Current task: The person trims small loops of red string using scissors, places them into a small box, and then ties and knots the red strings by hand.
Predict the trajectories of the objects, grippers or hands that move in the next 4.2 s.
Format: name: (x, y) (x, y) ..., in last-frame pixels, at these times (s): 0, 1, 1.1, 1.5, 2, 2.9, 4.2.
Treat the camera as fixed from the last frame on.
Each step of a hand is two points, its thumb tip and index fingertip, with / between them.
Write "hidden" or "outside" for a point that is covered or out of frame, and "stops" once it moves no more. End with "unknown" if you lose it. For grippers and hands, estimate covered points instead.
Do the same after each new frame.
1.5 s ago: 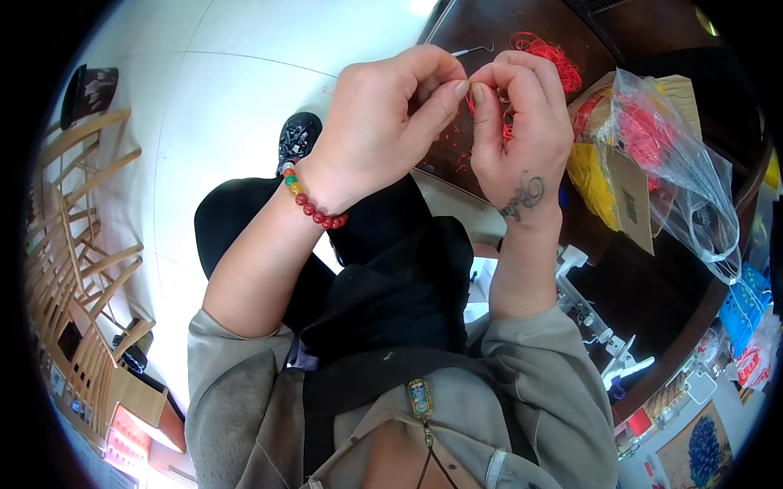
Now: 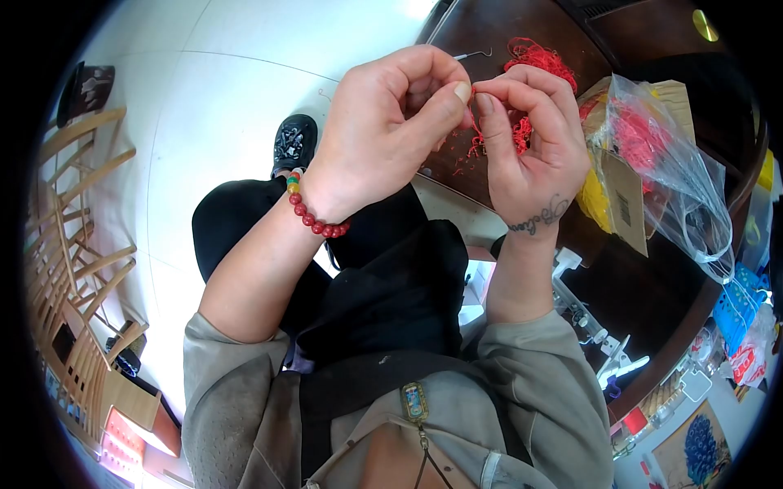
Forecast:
left hand: (461, 89)/(468, 95) (467, 97)/(464, 93) (466, 101)/(465, 90) (467, 100)/(469, 98) (464, 105)/(468, 100) stops
right hand: (484, 96)/(492, 87) (486, 96)/(493, 91) (485, 98)/(492, 94) (480, 105)/(489, 96) (494, 108)/(503, 96) (495, 108)/(501, 102) (491, 112)/(496, 102)

